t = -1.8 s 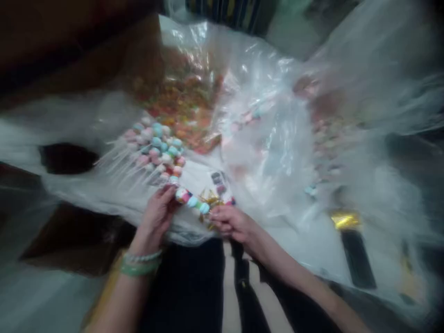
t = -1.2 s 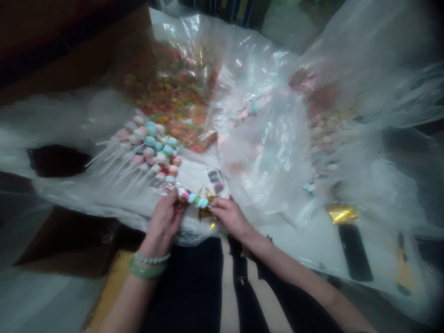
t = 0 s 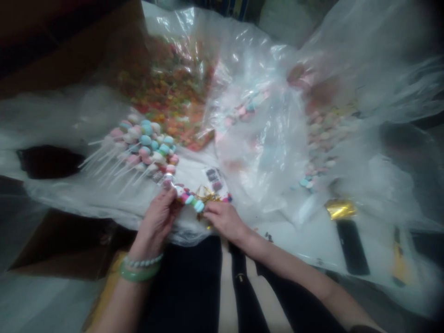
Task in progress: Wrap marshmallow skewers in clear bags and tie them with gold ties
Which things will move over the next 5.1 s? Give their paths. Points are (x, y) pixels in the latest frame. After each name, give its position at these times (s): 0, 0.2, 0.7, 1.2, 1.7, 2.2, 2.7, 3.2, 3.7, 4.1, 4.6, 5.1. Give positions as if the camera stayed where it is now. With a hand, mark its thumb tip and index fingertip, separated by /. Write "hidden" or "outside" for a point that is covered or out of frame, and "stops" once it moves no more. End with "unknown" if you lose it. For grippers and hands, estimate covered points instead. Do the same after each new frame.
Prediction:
pastel marshmallow skewer with blue end: (190, 201) (190, 202) (191, 197) (181, 195) (182, 196) (182, 197) (180, 195) (179, 196) (173, 200) (177, 196) (177, 199) (181, 199)
clear printed candy bag: (173, 188) (173, 188) (178, 185) (166, 183) (170, 190) (168, 191) (167, 186) (168, 188) (163, 193) (166, 188) (164, 190) (170, 190)
left hand: (179, 186)/(180, 187) (178, 186)/(179, 188) (193, 194)/(193, 193) (168, 178)/(175, 180) (170, 180)/(178, 185) (167, 185)/(174, 186) (172, 183)/(175, 183) (170, 179)/(174, 181) (155, 182)/(166, 182) (168, 179)/(174, 184) (166, 178)/(169, 182) (177, 183)/(175, 186)
right hand: (204, 216)/(206, 221) (202, 219)/(205, 218) (199, 210)/(202, 212) (202, 213)/(203, 217) (202, 210)/(200, 215) (206, 209)/(206, 213) (199, 211)/(198, 216) (195, 216)/(196, 215) (192, 213)/(197, 212) (195, 209)/(195, 214) (191, 215)/(192, 219) (198, 211)/(197, 215)

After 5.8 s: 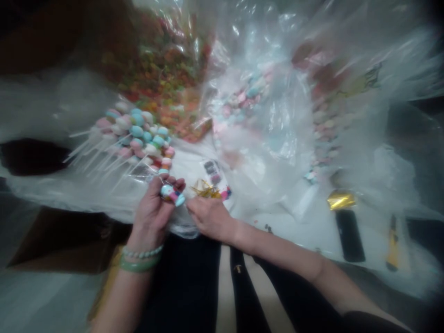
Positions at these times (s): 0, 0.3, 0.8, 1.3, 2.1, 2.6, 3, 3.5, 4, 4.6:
pastel marshmallow skewer with blue end: (173, 195) (176, 193) (175, 192) (175, 192) (178, 190) (176, 190) (181, 190) (177, 183) (172, 180) (169, 179)
clear printed candy bag: (163, 187) (165, 184) (162, 184) (163, 183) (166, 182) (166, 183) (171, 181) (170, 179) (169, 178) (166, 177)
left hand: (161, 171)/(165, 177) (164, 172)/(169, 177) (168, 175)/(168, 179) (162, 171)/(170, 179) (169, 172)/(172, 178) (166, 171)/(166, 174) (175, 174)/(178, 180) (191, 185)/(186, 181) (201, 187)/(194, 197) (189, 181)/(198, 179)
right hand: (190, 213)/(188, 215) (188, 211)/(190, 210) (196, 211)/(196, 209) (191, 209)/(192, 208) (193, 202)/(195, 204) (194, 204)/(194, 211) (193, 201)/(190, 205) (200, 198)/(191, 198) (201, 196)/(187, 193) (187, 194)/(183, 197)

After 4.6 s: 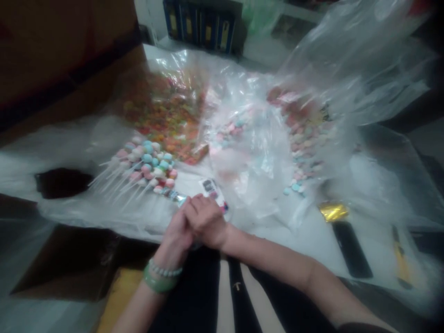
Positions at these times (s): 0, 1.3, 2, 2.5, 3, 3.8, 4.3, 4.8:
pastel marshmallow skewer with blue end: (173, 196) (189, 190) (188, 190) (193, 191) (200, 190) (203, 214) (197, 211) (190, 209)
clear printed candy bag: (171, 195) (190, 187) (189, 187) (193, 189) (201, 189) (205, 213) (197, 213) (189, 212)
gold twist tie: hidden hidden hidden (207, 202) (200, 206) hidden hidden (192, 189)
left hand: (191, 198)/(198, 196) (186, 202)/(185, 209) (189, 203)/(188, 207) (195, 203)/(193, 210) (201, 201)/(198, 212) (194, 221)/(190, 234) (186, 198)/(191, 207) (185, 194)/(195, 200)
right hand: (189, 209)/(185, 212) (219, 209)/(217, 211) (217, 207)/(212, 205) (211, 201)/(209, 204) (205, 210)/(201, 214) (191, 229)/(197, 226) (200, 193)/(198, 199) (193, 195)/(197, 199)

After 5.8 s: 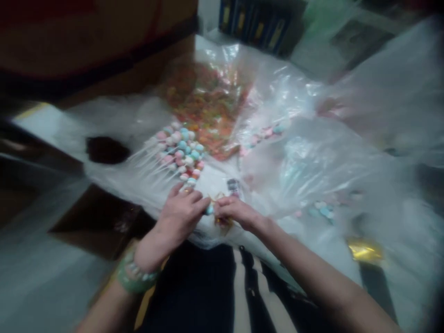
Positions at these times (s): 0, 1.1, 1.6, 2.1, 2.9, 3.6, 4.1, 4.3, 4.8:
clear printed candy bag: (234, 189) (234, 194) (233, 194) (211, 193) (164, 193) (179, 186) (182, 187) (183, 185) (176, 185)
pastel marshmallow skewer with white end: (185, 176) (185, 176) (185, 176) (185, 176) (181, 170) (215, 198) (212, 200) stops
right hand: (216, 216)/(218, 217) (233, 192)/(230, 197) (238, 193)/(237, 196) unknown

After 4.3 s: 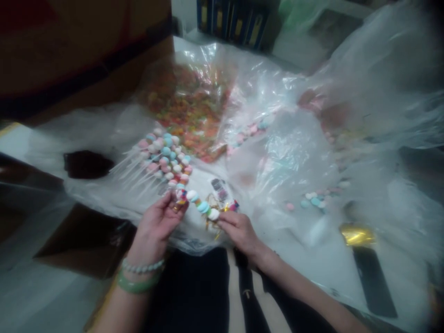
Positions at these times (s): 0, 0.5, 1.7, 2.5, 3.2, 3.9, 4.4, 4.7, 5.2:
clear printed candy bag: (171, 193) (164, 195) (195, 196) (170, 192) (168, 191) (172, 195) (175, 195) stops
pastel marshmallow skewer with white end: (203, 206) (202, 207) (207, 176) (203, 201) (201, 209) (206, 203) (205, 204) (206, 203) (204, 206)
left hand: (171, 195)/(171, 191) (164, 192)/(163, 193) (191, 191)/(192, 193) (170, 192)/(173, 189) (164, 188)/(166, 190) (171, 195)/(171, 196) (174, 196)/(174, 194) (172, 194)/(173, 193) (173, 191)/(175, 191)
right hand: (218, 222)/(213, 228) (217, 224)/(213, 232) (212, 193)/(215, 200) (222, 214)/(214, 216) (223, 218)/(214, 222) (223, 215)/(217, 218) (222, 217)/(215, 218) (223, 215)/(218, 220) (224, 216)/(217, 222)

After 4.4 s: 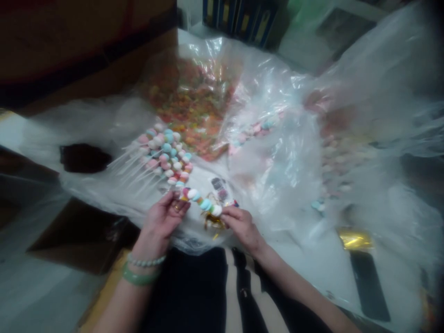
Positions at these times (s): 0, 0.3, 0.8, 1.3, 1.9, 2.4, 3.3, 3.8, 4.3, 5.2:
clear printed candy bag: (174, 193) (174, 191) (176, 192) (185, 193) (186, 191) (184, 189) (182, 187) (183, 191) (184, 189) (185, 182)
pastel marshmallow skewer with white end: (205, 203) (206, 202) (203, 206) (201, 207) (198, 204) (195, 203) (196, 199) stops
left hand: (173, 194)/(174, 192) (171, 192)/(173, 190) (172, 189)/(174, 189) (192, 190)/(190, 193) (189, 188)/(193, 190) (187, 187)/(187, 184) (185, 179)/(190, 182) (187, 184)/(193, 187) (187, 184)/(193, 187) (186, 177)/(193, 181)
right hand: (221, 217)/(214, 218) (223, 216)/(217, 220) (224, 216)/(216, 222) (215, 222)/(211, 226) (211, 220)/(210, 226) (209, 224)/(209, 224) (212, 217)/(213, 219) (211, 216)/(211, 221) (208, 214)/(212, 214) (207, 216)/(209, 215)

